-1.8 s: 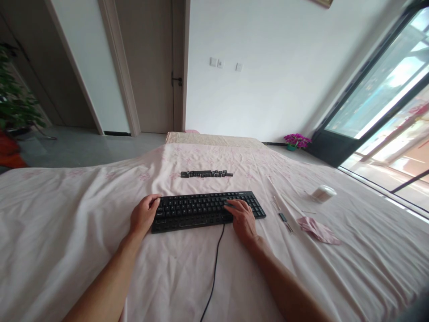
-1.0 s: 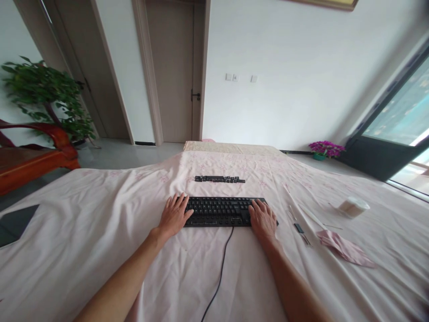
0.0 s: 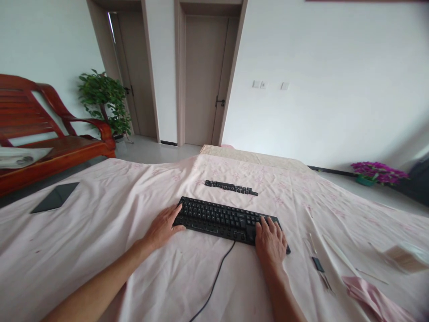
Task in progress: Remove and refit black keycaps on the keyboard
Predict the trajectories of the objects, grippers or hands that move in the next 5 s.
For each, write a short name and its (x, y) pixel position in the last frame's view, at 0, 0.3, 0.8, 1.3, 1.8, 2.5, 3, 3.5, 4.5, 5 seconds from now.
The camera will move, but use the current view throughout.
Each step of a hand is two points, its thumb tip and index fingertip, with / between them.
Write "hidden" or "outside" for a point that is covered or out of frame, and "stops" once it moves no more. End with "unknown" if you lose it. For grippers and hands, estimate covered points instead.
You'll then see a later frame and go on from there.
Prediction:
wide black keycap: (208, 182) (208, 182) (208, 182) (208, 182) (208, 182) (208, 182) (206, 181) (183, 211) stops
left hand: (183, 225)/(183, 205) (182, 224)/(183, 207) (182, 224)/(183, 209) (182, 224)/(183, 209) (183, 224)/(186, 211) (173, 211)/(179, 210) (173, 210)/(179, 209) (173, 212)/(179, 205) (170, 205)/(177, 207) (172, 208)/(176, 207)
right hand: (260, 225)/(263, 218) (259, 226)/(263, 219) (261, 226)/(264, 219) (261, 226)/(264, 218) (265, 224)/(268, 216) (210, 183)/(208, 181) (207, 182)/(205, 184) (179, 208)/(180, 212) (184, 209)/(185, 210) (189, 212)/(186, 211)

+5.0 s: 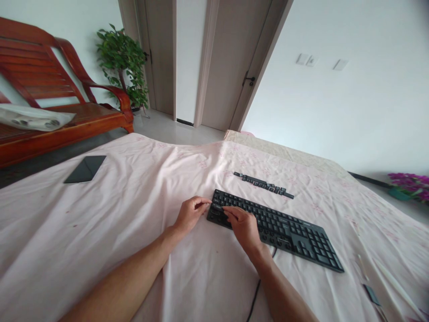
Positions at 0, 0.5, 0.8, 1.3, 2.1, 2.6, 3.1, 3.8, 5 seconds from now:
left hand: (209, 204)/(211, 203) (211, 209)/(215, 206) (212, 210)/(215, 207) (212, 210)/(215, 208) (208, 214)/(214, 214) (207, 217)/(214, 211) (204, 215)/(215, 208) (208, 215)/(215, 212) (209, 216)/(218, 211)

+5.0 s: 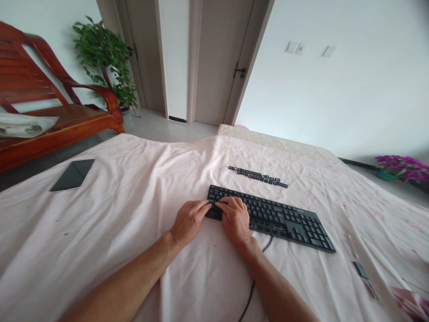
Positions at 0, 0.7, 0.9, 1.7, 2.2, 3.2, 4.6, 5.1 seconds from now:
left hand: (204, 212)/(214, 206) (202, 208)/(209, 205) (205, 209)/(208, 206) (207, 209)/(209, 207) (206, 207)/(207, 205) (198, 201)/(204, 199) (204, 211)/(210, 207) (203, 213)/(211, 205)
right hand: (225, 210)/(215, 204) (216, 209)/(214, 207) (216, 208)/(213, 207) (219, 209)/(217, 210) (218, 210)/(214, 206) (215, 209)/(212, 207) (217, 213)/(213, 213) (227, 212)/(215, 204)

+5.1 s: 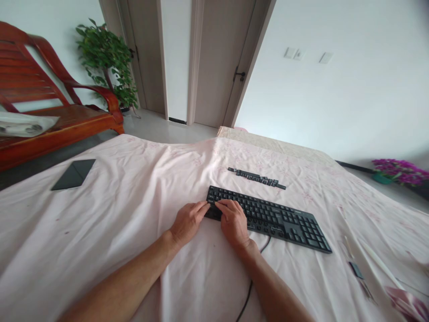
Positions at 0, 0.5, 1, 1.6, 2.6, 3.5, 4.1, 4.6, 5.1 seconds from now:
left hand: (202, 213)/(211, 206) (201, 212)/(210, 205) (204, 212)/(210, 206) (203, 214)/(211, 206) (207, 214)/(213, 208) (203, 209)/(208, 203) (205, 208)/(208, 204) (205, 203)/(205, 205) (203, 203)/(207, 202)
right hand: (226, 212)/(214, 205) (223, 211)/(214, 207) (221, 213)/(213, 211) (219, 209)/(212, 202) (220, 214)/(211, 208) (217, 210)/(215, 205) (217, 206)/(215, 209) stops

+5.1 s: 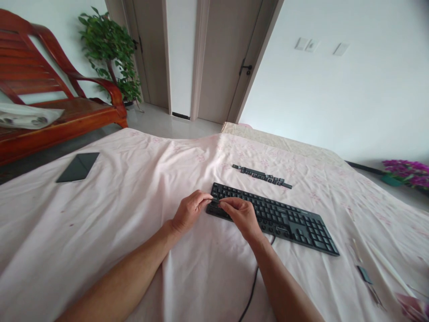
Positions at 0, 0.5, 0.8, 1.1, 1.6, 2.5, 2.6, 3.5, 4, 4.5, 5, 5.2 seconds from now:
left hand: (208, 200)/(211, 199) (198, 196)/(205, 195) (202, 200)/(209, 199) (205, 202)/(211, 201) (208, 204)/(212, 202) (210, 204)/(212, 203) (210, 204)/(212, 203) (210, 204)/(212, 202) stops

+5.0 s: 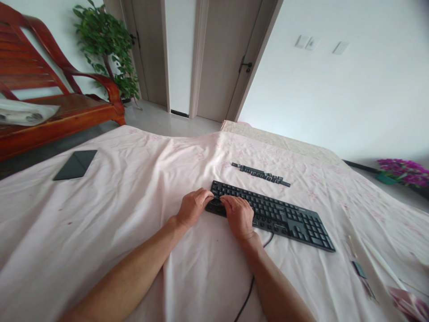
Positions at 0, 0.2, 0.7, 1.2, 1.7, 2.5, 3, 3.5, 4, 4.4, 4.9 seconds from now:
left hand: (212, 199)/(213, 198) (212, 199)/(213, 198) (211, 200)/(213, 198) (211, 203)/(212, 201) (211, 203)/(213, 202) (214, 206)/(214, 204) (210, 210)/(215, 202) (210, 208)/(216, 201) (202, 200)/(209, 196) stops
right hand: (224, 199)/(221, 199) (224, 200)/(220, 200) (222, 203)/(220, 200) (222, 204)/(218, 201) (220, 204)/(217, 201) (222, 207)/(217, 206) (231, 210)/(220, 200) (225, 210)/(217, 205) (232, 211)/(220, 201) (220, 212)/(211, 205) (220, 212)/(210, 207)

